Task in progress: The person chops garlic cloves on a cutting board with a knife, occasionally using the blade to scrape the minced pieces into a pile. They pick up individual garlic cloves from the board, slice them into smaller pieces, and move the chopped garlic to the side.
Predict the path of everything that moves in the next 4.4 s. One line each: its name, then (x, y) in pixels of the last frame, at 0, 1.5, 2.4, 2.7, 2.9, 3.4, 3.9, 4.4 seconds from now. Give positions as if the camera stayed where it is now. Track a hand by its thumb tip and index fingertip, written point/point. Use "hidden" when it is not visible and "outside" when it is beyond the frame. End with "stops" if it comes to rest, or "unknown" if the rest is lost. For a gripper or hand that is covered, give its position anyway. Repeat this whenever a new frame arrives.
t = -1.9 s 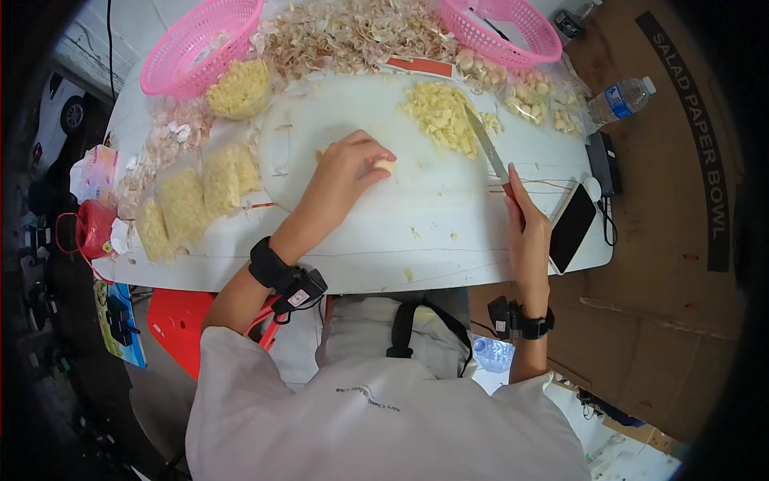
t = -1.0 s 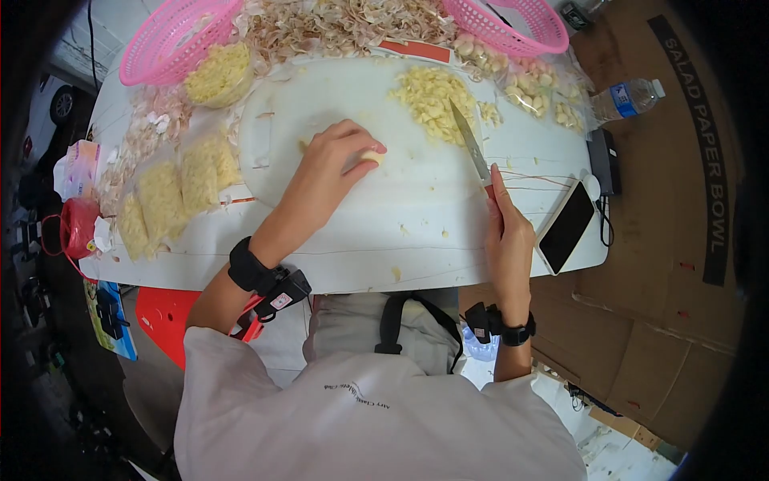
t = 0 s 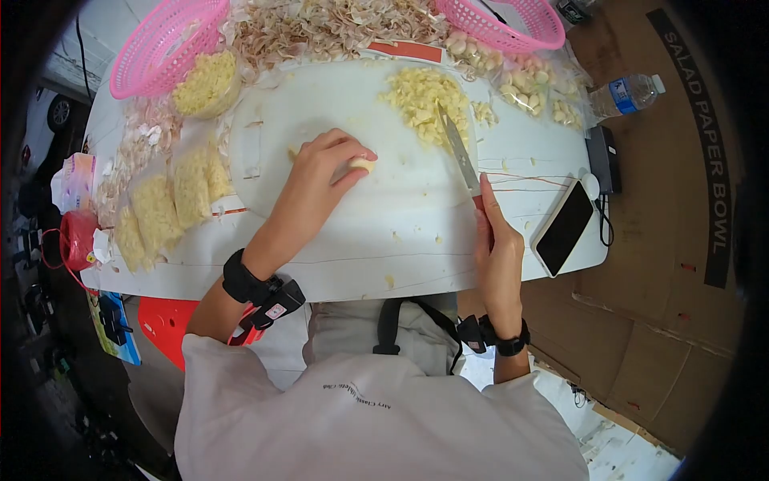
red-handled knife: (466, 167) (452, 167) (462, 163) (441, 181) (416, 197) (434, 153) (445, 139) (467, 203)
peeled garlic clove: (362, 165) (363, 166) (362, 163) (355, 158) (346, 151) (347, 154) (350, 157) (352, 158)
left hand: (361, 174)/(369, 159) (360, 175)/(369, 159) (360, 174)/(368, 157) (355, 169)/(363, 147) (348, 160)/(352, 137) (350, 160)/(353, 139) (346, 166)/(353, 151) (351, 168)/(357, 156)
right hand: (480, 213)/(486, 174) (468, 215)/(474, 171) (473, 205)/(483, 162) (456, 228)/(463, 184) (445, 241)/(443, 199) (457, 193)/(456, 150) (471, 179)/(468, 137) (499, 234)/(493, 206)

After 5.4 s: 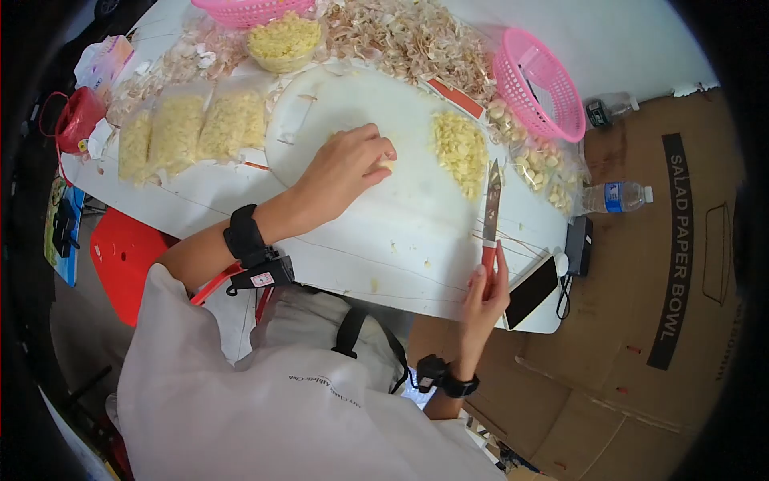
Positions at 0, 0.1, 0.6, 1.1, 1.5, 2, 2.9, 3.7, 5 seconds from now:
red-handled knife: (490, 225) (488, 221) (480, 208) (489, 199) (481, 193) (498, 227) (485, 178) (476, 213) (452, 234)
peeled garlic clove: (387, 162) (388, 164) (389, 168) (387, 170) (389, 170) (388, 173) (390, 175) (391, 169) (395, 187)
left hand: (383, 170)/(384, 159) (385, 174)/(385, 161) (385, 178)/(388, 165) (383, 179)/(388, 167) (383, 176)/(391, 168) (385, 178)/(393, 170) (384, 181)/(395, 171) (388, 178)/(389, 162) (387, 201)/(394, 186)
right hand: (480, 268)/(497, 244) (472, 263)/(491, 239) (466, 242)/(488, 219) (473, 233)/(495, 214) (468, 228)/(482, 207) (506, 270)/(507, 250) (514, 196)/(505, 184) (481, 256)/(488, 242) (445, 276)/(464, 252)

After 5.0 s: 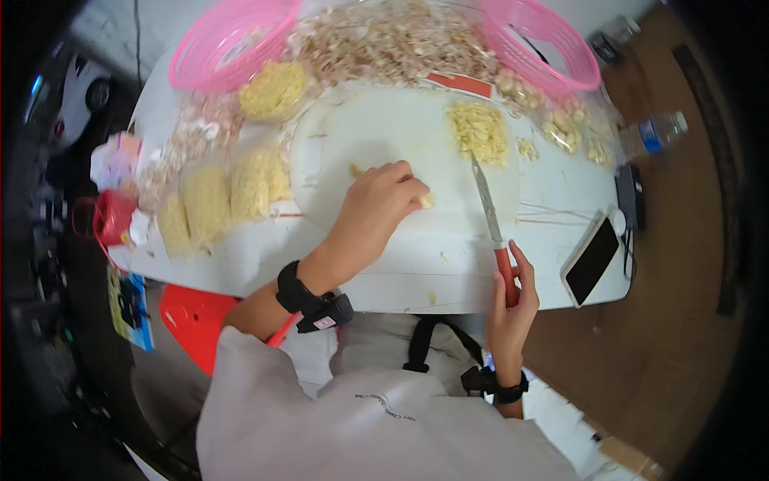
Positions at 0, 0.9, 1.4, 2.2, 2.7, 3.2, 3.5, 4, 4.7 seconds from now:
red-handled knife: (495, 228) (470, 244) (461, 247) (463, 255) (447, 219) (453, 235) (494, 228) (461, 253) (458, 251)
right hand: (498, 273)/(512, 244) (474, 289)/(485, 254) (470, 311)/(476, 265) (476, 315)/(481, 270) (457, 291)/(459, 236) (463, 300)/(470, 254) (496, 272)/(513, 236) (474, 320)/(480, 269) (473, 322)/(475, 267)

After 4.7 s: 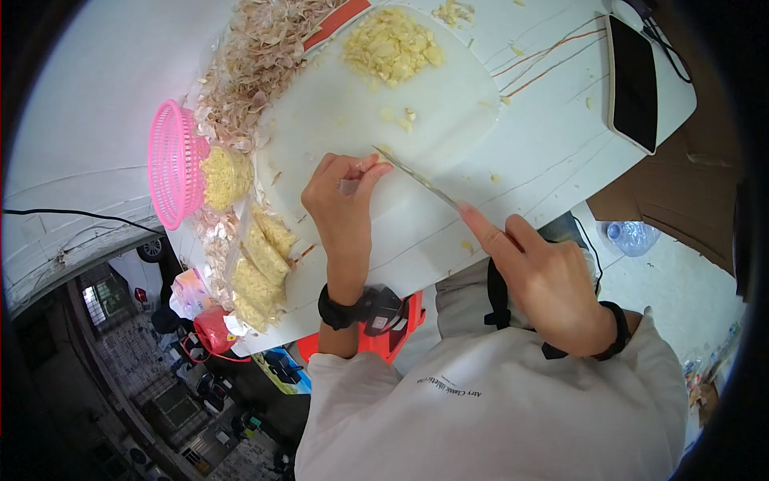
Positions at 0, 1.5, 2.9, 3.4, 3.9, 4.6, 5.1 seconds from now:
red-handled knife: (442, 196) (436, 198) (429, 162) (447, 192) (443, 198) (436, 180) (443, 197)
right hand: (514, 259)/(468, 204) (499, 260)/(459, 206) (494, 204)/(455, 161) (520, 248)/(473, 197) (515, 257)/(469, 206) (488, 227)/(458, 183) (511, 262)/(468, 204)

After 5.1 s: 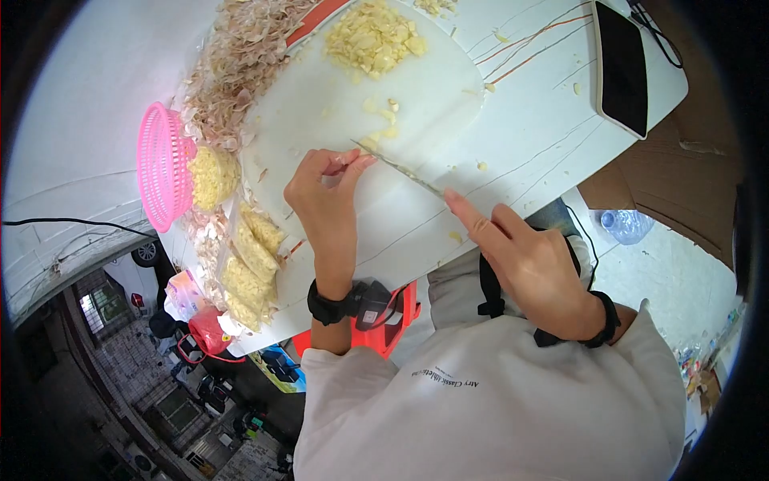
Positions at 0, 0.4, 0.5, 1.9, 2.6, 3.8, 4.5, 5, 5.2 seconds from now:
red-handled knife: (428, 188) (392, 159) (387, 156) (396, 159) (425, 182) (400, 158) (429, 189) (425, 187) (432, 193)
right hand: (501, 252)/(454, 193) (459, 218)/(414, 167) (460, 210)/(410, 162) (474, 207)/(422, 162) (487, 229)/(451, 182) (465, 211)/(425, 156) (498, 243)/(450, 193) (503, 247)/(452, 192) (505, 249)/(455, 197)

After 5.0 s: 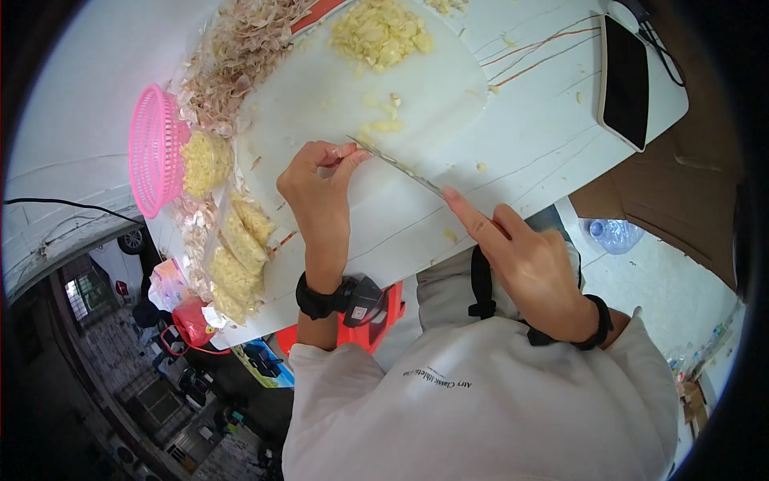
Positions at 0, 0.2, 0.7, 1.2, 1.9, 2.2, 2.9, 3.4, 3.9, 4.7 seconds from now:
red-handled knife: (424, 183) (431, 190) (423, 188) (391, 164) (409, 163) (416, 178) (410, 176) (380, 151) (413, 178) (375, 151)
right hand: (499, 248)/(453, 189) (501, 250)/(455, 194) (490, 249)/(449, 197) (465, 225)/(412, 170) (469, 221)/(431, 163) (478, 234)/(439, 181) (484, 236)/(434, 181) (454, 212)/(401, 158) (470, 228)/(434, 178) (443, 207)/(398, 155)

